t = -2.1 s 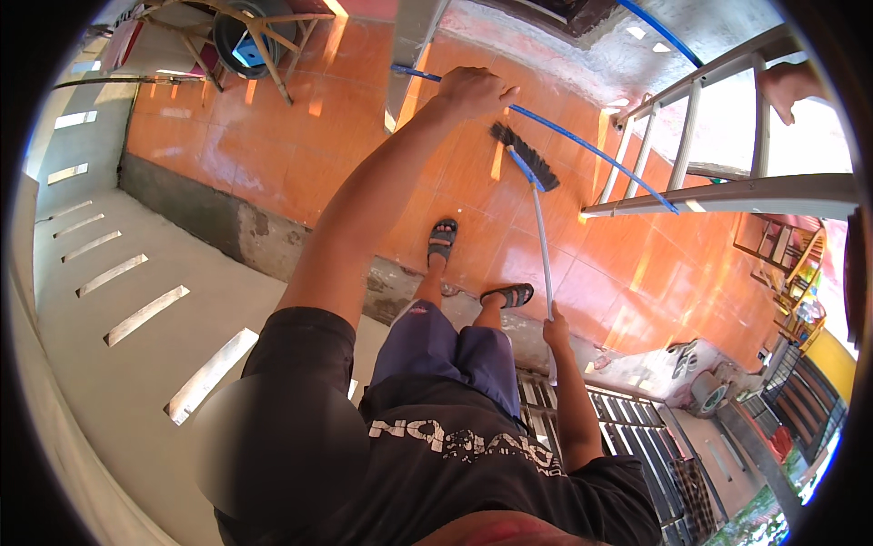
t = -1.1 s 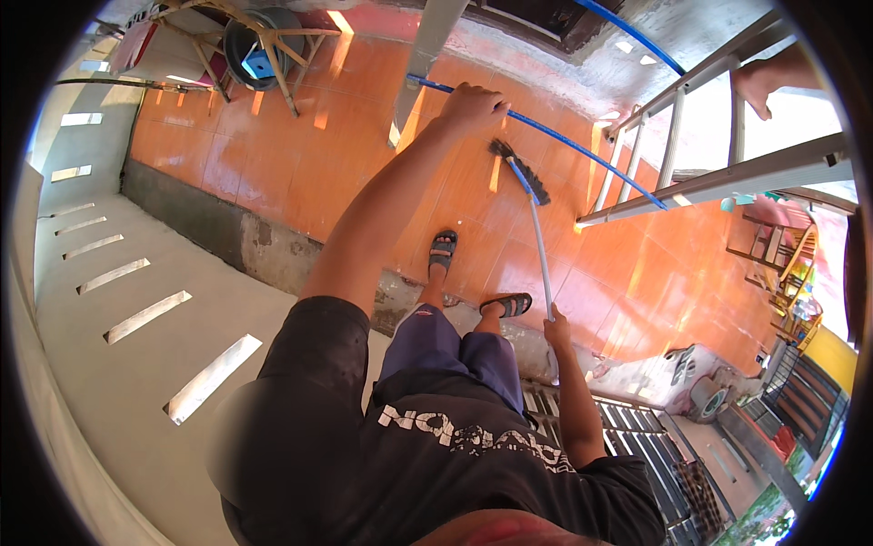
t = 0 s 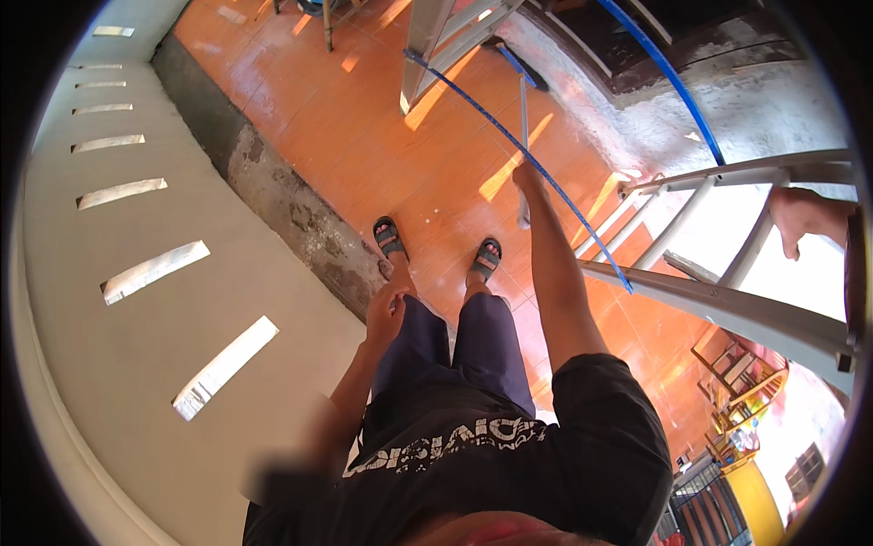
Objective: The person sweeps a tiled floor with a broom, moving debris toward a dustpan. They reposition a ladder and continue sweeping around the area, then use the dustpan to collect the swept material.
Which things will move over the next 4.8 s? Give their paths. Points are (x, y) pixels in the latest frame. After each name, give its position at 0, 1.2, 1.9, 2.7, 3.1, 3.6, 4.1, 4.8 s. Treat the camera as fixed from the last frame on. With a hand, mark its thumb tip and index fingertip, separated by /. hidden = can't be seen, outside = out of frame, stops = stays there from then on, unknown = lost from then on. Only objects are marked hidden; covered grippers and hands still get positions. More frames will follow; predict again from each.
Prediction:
blue broom with white handle and black bristles: (524, 116) (533, 256) (403, 253) (325, 252) (295, 135) (272, 258) (280, 243) (249, 243)
left hand: (402, 295)/(406, 289) (313, 395)/(313, 389) (296, 405)/(295, 399) (339, 430)/(335, 425) (278, 421)/(274, 416) (270, 420)/(265, 416) (315, 401)/(310, 401) (372, 411)/(368, 413)
right hand: (519, 172)/(524, 159) (545, 297)/(546, 291) (470, 300)/(463, 280) (372, 234)/(373, 227) (335, 165)/(335, 160) (272, 214)/(275, 213) (291, 219)/(292, 220) (253, 214)/(254, 214)

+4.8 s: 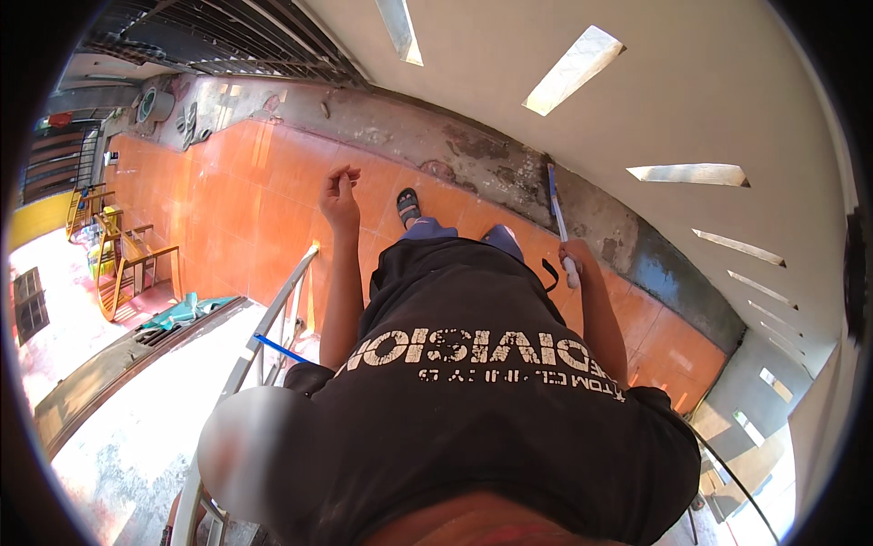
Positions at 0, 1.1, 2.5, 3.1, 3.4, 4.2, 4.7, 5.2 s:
blue broom with white handle and black bristles: (559, 218) (437, 124) (565, 172) (538, 155) (559, 173) (557, 196) (517, 175) (565, 206)
left hand: (344, 175)/(348, 167) (287, 185)/(290, 177) (374, 262)/(375, 255) (390, 191)/(393, 184) (387, 205)/(388, 197) (401, 197)/(403, 189) (371, 223)/(371, 215) (348, 219)/(350, 211)
right hand: (557, 251)/(555, 250) (478, 166)/(475, 152) (609, 216)/(605, 208) (582, 193)/(579, 189) (606, 223)/(602, 218) (568, 220)/(569, 223) (560, 205)/(557, 205) (579, 216)/(575, 224)

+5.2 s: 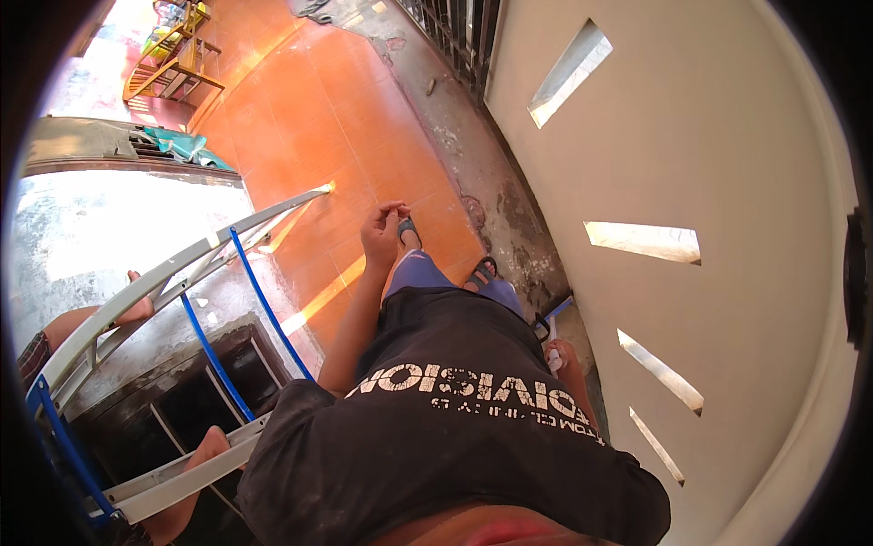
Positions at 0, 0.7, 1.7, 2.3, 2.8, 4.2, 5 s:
blue broom with white handle and black bristles: (552, 325) (466, 161) (409, 69) (416, 91) (345, 23) (251, 23) (271, 12)
left hand: (393, 210)/(399, 205) (276, 143)/(279, 137) (253, 53)/(257, 49) (237, 35)/(241, 31) (201, 42)/(205, 38) (247, 37)/(259, 39) unknown
right hand: (558, 341)/(549, 343) (486, 183)/(490, 187) (429, 75)/(433, 77) (416, 91)/(416, 90) (347, 42)/(347, 40) (258, 36)/(258, 37) (289, 13)/(292, 15)

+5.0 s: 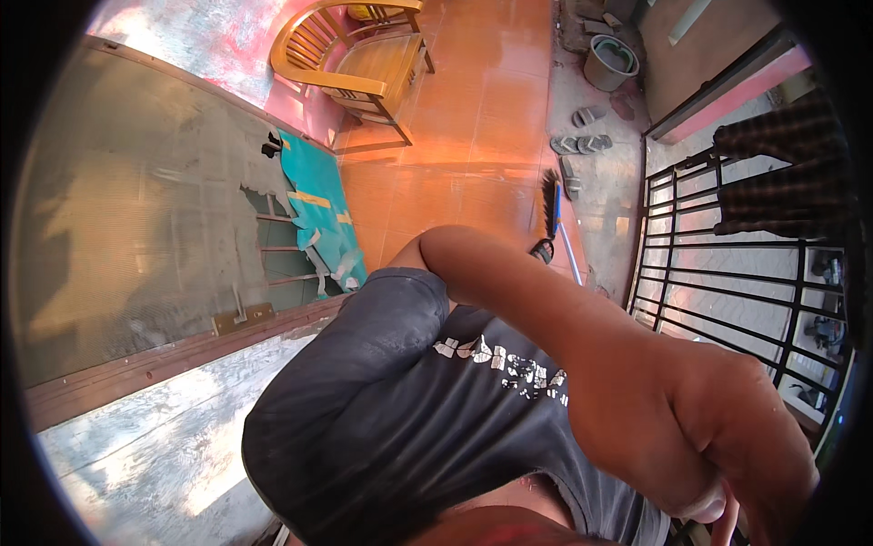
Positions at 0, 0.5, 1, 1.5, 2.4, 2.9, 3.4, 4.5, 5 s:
blue broom with white handle and black bristles: (565, 240) (607, 211) (578, 127) (617, 114) (649, 106) (641, 105) (605, 67) (588, 161) (519, 221)
left hand: (721, 507)/(764, 524) (792, 251)/(779, 259) outside outside (502, 6)/(504, 8) (464, 43)/(461, 47) (564, 13)/(567, 17) (578, 55)/(580, 60) (595, 69)/(597, 76)
right hand: (580, 310)/(578, 303) (621, 266)/(617, 261) (595, 166)/(592, 166) (620, 156)/(621, 156) (649, 122)/(647, 128) (626, 117)/(627, 123) (603, 86)/(602, 90) (560, 165)/(559, 169) (490, 190)/(490, 194)

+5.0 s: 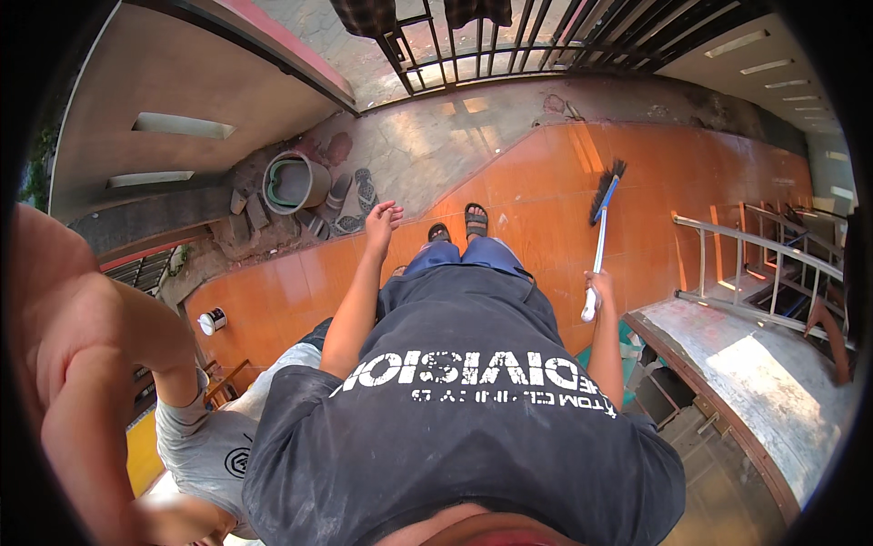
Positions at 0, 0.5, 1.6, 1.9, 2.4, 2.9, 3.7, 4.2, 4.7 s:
blue broom with white handle and black bristles: (602, 236) (502, 218) (587, 265) (604, 275) (643, 297) (636, 170) (637, 134) (702, 167) (719, 168)
left hand: (390, 209)/(394, 204) (395, 209)/(401, 204) (495, 212)/(500, 206) (558, 197)/(563, 193) (517, 151)/(521, 146) (559, 90)/(562, 89) (578, 83)/(579, 82) (634, 74)/(632, 73) (666, 40)/(666, 39)
right hand: (584, 272)/(585, 270) (511, 257)/(511, 251) (581, 292)/(582, 292) (597, 321)/(596, 315) (628, 301)/(629, 304) (644, 207)/(643, 206) (647, 166)/(643, 163) (698, 197)/(695, 194) (710, 183)/(711, 189)

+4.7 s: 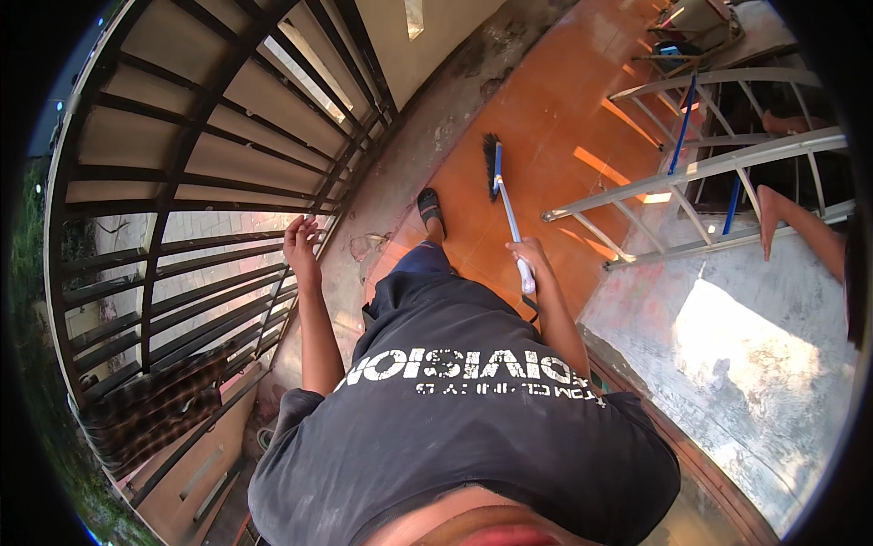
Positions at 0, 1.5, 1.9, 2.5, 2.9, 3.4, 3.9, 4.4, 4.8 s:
blue broom with white handle and black bristles: (507, 207) (467, 108) (520, 53) (473, 98) (523, 39) (493, 92) (508, 54) (496, 88) (502, 124)
left hand: (301, 226)/(303, 217) (383, 83)/(381, 79) unknown
right hand: (507, 245)/(513, 249) (517, 117)/(512, 119) (540, 71)/(540, 73) (510, 101)/(502, 102) (539, 55)/(540, 54) (526, 97)/(524, 98) (514, 80)/(512, 83) (505, 114)/(504, 117) (501, 159)/(501, 164)

